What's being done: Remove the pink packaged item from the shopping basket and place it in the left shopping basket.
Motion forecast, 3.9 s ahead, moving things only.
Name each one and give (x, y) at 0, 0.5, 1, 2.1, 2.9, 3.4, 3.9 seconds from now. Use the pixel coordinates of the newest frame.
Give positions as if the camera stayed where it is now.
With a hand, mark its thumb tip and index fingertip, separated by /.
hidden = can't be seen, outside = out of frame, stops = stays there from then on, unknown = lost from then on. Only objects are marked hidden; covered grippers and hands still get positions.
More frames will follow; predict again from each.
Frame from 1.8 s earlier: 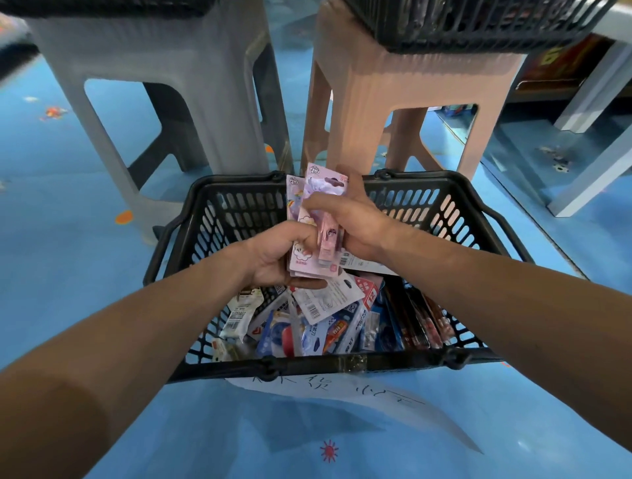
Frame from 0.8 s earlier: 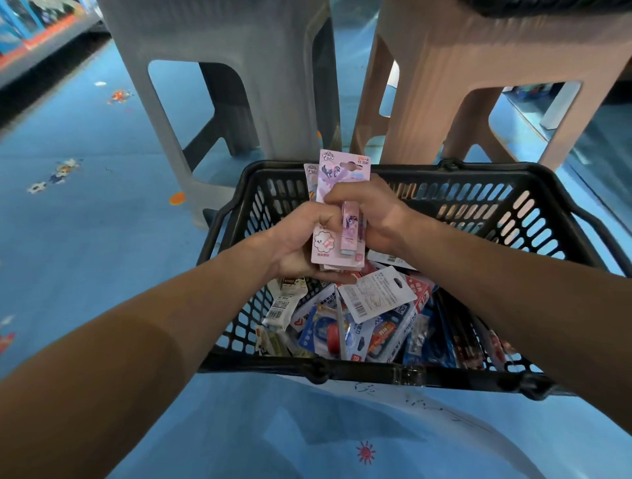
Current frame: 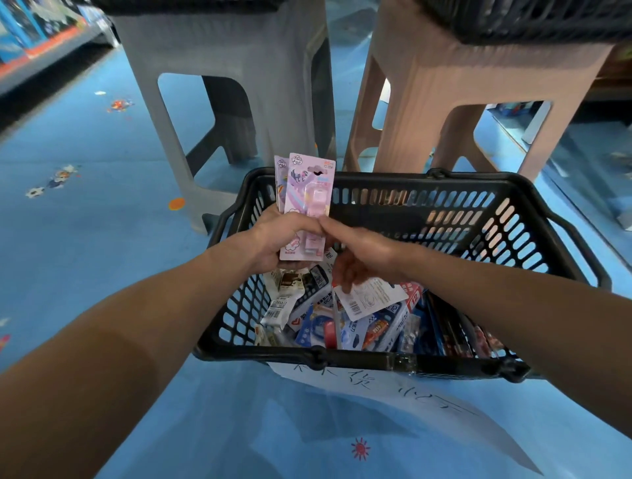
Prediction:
stack of pink pony blister packs: (305, 207) (316, 217) (321, 217) (338, 77) hidden outside (177, 29)
pink round sharpener pack: hidden (397, 304) (411, 285) stops
left hand: (322, 238)/(321, 223) (336, 246)/(327, 231) (341, 244)/(331, 229) outside unknown
right hand: (323, 218)/(320, 251) (398, 283)/(402, 279) (395, 238)/(393, 236) outside unknown

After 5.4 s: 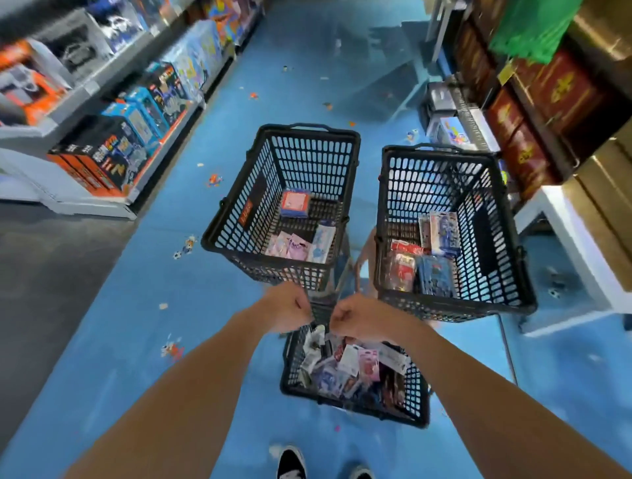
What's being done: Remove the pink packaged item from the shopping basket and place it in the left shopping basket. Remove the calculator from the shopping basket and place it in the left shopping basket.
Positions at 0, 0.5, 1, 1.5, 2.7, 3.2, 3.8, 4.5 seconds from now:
boxed calculator: hidden hidden hidden (354, 372) (345, 369) (353, 359) (356, 361) (339, 343)
boxed calculator: hidden hidden hidden (337, 359) (320, 354) (332, 357) (345, 361) (339, 368)
left hand: (304, 320)/(305, 324) (323, 380)/(314, 359) (339, 368)/(335, 347) (337, 373)/(347, 343) (334, 345)/(332, 333) (344, 348)/(337, 341) (333, 336)/(337, 336) (331, 350)/(343, 340)
right hand: (335, 329)/(343, 334) (352, 396)/(352, 395) (339, 367)/(345, 345) (374, 374)/(375, 365) (350, 367)/(356, 355) (350, 342)/(355, 342) (333, 361)/(352, 342) (347, 338)/(353, 328)

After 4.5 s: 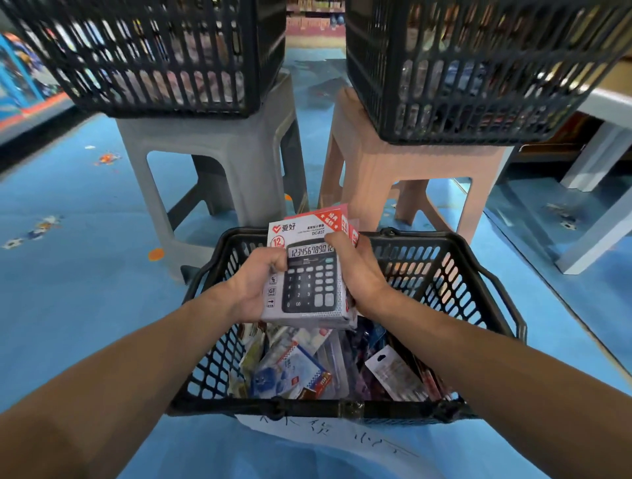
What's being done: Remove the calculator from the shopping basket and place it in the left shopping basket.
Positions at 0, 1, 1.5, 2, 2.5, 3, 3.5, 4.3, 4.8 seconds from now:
boxed calculator: (307, 269) hidden outside outside (239, 35) (245, 44) outside outside outside

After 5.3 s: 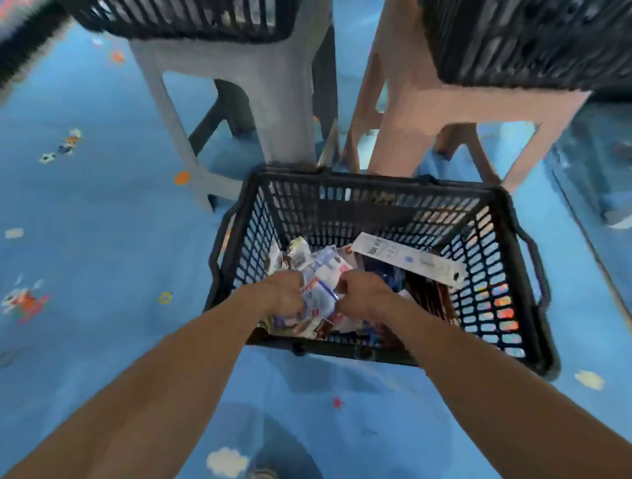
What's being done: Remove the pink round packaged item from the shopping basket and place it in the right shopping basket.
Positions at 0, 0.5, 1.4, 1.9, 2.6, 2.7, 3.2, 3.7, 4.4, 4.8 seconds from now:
blue round sharpener pack: hidden (300, 301) (306, 250) (337, 262) (344, 249) (344, 246) (329, 235) (322, 237) (330, 244) (325, 245)
blue round sharpener pack: hidden hidden hidden hidden (380, 273) (368, 262) (341, 238) (334, 238) (341, 249) (337, 250)
long white ruler pack: (409, 260) (409, 260) (409, 260) (409, 260) (409, 260) (409, 260) (409, 260) (385, 250) (410, 277) (410, 277)
left hand: (300, 307)/(296, 294) (296, 305)/(298, 291) (313, 247)/(306, 240) (347, 259)/(343, 257) (346, 237)/(353, 243) (352, 228)/(366, 246) (353, 243)/(344, 234) (347, 243)/(334, 235) (355, 254)/(343, 244) (350, 256)/(342, 248)
right hand: (336, 306)/(344, 300) (312, 310)/(319, 306) (340, 311)/(345, 307) (384, 316)/(385, 302) (407, 264)/(389, 258) (395, 254)/(379, 249) (385, 273)/(381, 269) (397, 269)/(390, 264) (390, 315)/(374, 301) (392, 313)/(382, 312)

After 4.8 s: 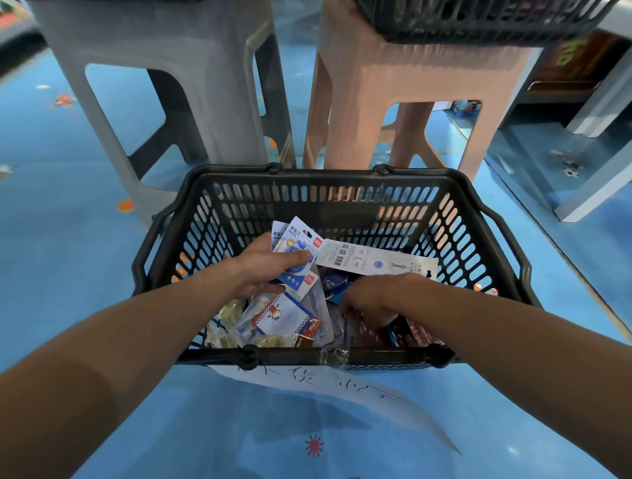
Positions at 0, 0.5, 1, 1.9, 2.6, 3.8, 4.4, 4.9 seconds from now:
blue round sharpener pack: (282, 247) (290, 235) (289, 242) hidden hidden hidden hidden hidden
blue round sharpener pack: (297, 252) (304, 234) (298, 237) (249, 214) (247, 216) (277, 220) (286, 211) (312, 226)
pink round sharpener pack: (361, 330) (323, 257) (333, 243) (265, 233) (260, 238) (289, 246) (303, 234) (326, 249)
long white ruler pack: (376, 262) (376, 262) (376, 262) (376, 262) (376, 262) (363, 255) (317, 316) (317, 316)
clear correction tape pack: (284, 296) hidden hidden (275, 288) (299, 275) (316, 258) stops
left hand: (312, 256)/(303, 250) (327, 246)/(322, 243) (314, 229)/(322, 235) (279, 233)/(261, 221) (275, 236)/(255, 225) (304, 244)/(289, 231) (312, 228)/(300, 220) (333, 250)/(325, 239)
right hand: (367, 319)/(356, 320) (338, 236)/(335, 239) (347, 224)/(339, 229) (305, 291)/(298, 277) (339, 252)/(321, 249) (378, 262)/(376, 252) (363, 222)/(350, 240) (380, 286)/(394, 284)

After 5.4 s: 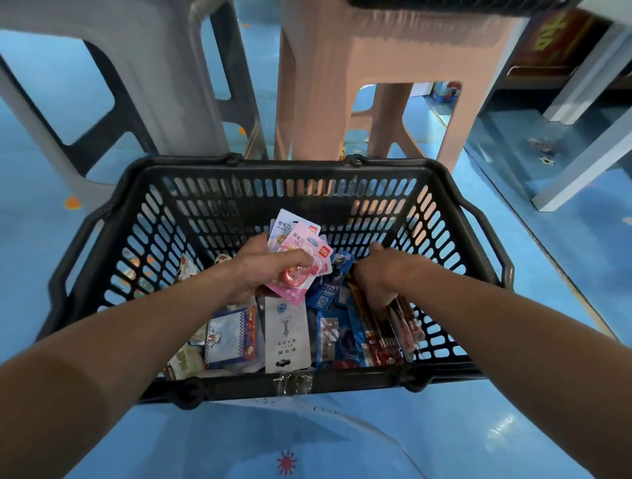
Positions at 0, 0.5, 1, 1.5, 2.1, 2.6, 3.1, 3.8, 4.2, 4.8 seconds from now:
blue round sharpener pack: (290, 232) (288, 241) (269, 227) (231, 192) (157, 129) hidden hidden hidden hidden hidden
pink round sharpener pack: (298, 264) (294, 272) (280, 256) (256, 216) (187, 150) hidden hidden outside outside outside
pink round sharpener pack: hidden hidden (337, 314) (314, 212) (219, 163) hidden hidden outside outside outside
left hand: (314, 263)/(305, 250) (309, 273)/(302, 261) (294, 255)/(287, 246) (277, 203)/(252, 196) (224, 123)/(212, 162) unknown
right hand: (372, 305)/(368, 289) (332, 366)/(333, 346) (321, 317)/(323, 311) (316, 221)/(321, 203) (228, 141)/(229, 92) unknown

